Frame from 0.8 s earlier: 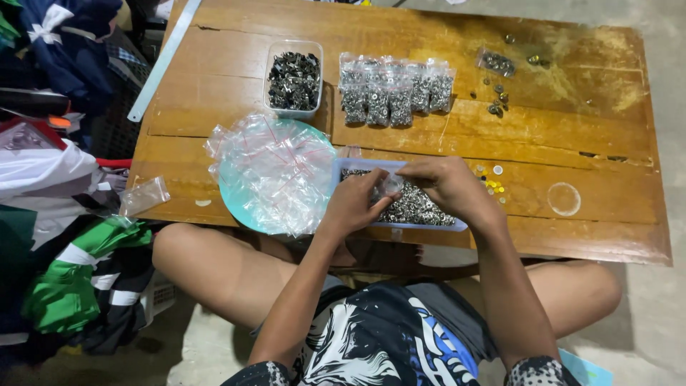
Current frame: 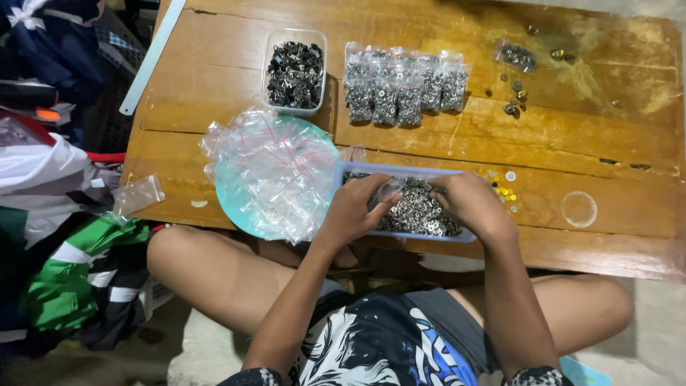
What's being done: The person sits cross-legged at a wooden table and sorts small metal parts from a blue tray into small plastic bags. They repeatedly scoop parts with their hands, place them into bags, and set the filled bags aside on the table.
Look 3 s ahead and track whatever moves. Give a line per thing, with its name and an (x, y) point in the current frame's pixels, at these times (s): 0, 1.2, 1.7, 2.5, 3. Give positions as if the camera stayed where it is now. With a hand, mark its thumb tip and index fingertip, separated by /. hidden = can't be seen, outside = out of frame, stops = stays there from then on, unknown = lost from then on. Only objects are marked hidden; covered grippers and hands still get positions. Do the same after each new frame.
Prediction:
small clear plastic bag: (387, 193) (397, 194) (396, 198) (379, 180) (382, 177)
left hand: (395, 201)/(392, 182) (399, 207)/(396, 187) (399, 213)/(397, 188) (381, 198)/(382, 162) (393, 192)/(386, 157)
right hand: (436, 196)/(426, 186) (427, 191)/(417, 181) (419, 200)/(406, 188) (447, 203)/(442, 190) (429, 213)/(426, 213)

